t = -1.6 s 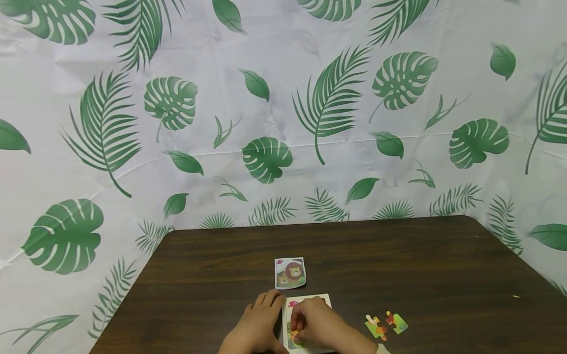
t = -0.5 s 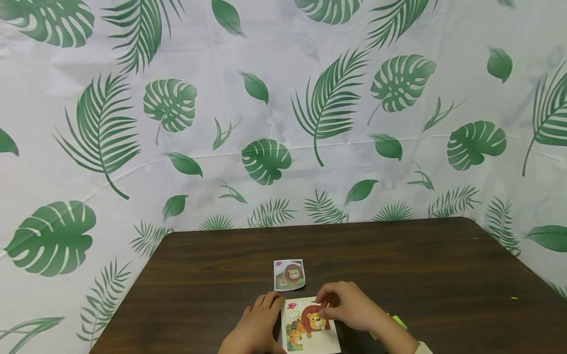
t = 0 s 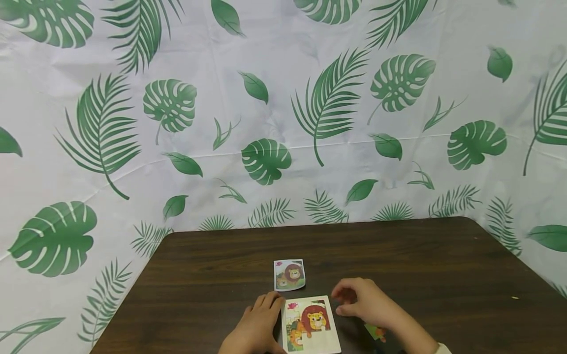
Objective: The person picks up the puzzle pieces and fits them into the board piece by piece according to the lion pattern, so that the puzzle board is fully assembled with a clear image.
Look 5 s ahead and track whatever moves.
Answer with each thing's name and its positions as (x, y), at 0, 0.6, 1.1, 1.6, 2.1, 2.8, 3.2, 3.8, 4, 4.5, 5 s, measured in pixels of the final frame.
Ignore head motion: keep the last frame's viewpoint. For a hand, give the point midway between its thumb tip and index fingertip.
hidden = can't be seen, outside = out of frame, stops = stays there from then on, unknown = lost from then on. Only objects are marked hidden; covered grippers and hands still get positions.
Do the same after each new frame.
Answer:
green and orange puzzle piece: (376, 332) (376, 332) (373, 328) (372, 327) (371, 328) (370, 328) (364, 326) (348, 325) (338, 326) (325, 330) (314, 334)
right hand: (336, 305) (359, 317) (371, 330) (373, 328) (375, 331) (374, 331) (367, 326) (351, 321) (341, 321) (325, 323) (314, 328)

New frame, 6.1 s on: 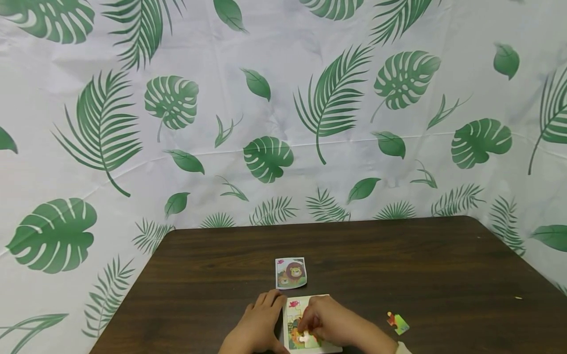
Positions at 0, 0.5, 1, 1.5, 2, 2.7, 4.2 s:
right hand: (308, 332) (310, 332) (312, 332) (312, 333) (325, 315) (361, 304) (392, 322)

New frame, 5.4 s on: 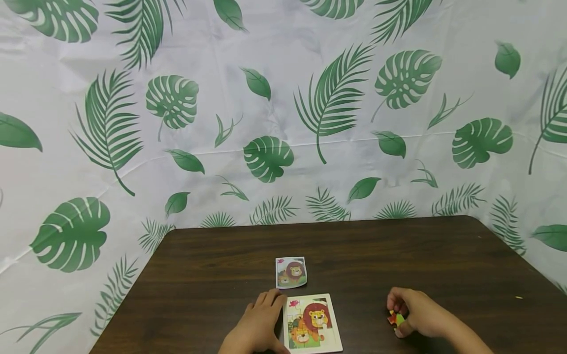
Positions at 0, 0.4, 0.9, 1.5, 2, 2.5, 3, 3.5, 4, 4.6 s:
green and red puzzle piece: (397, 319) (396, 317) (392, 316) (381, 312) (367, 310) (355, 310) (343, 315) (333, 318) (328, 322) (327, 330)
right hand: (397, 322) (395, 321) (391, 314) (380, 307) (365, 304) (355, 306) (343, 310) (333, 314) (328, 319) (325, 324)

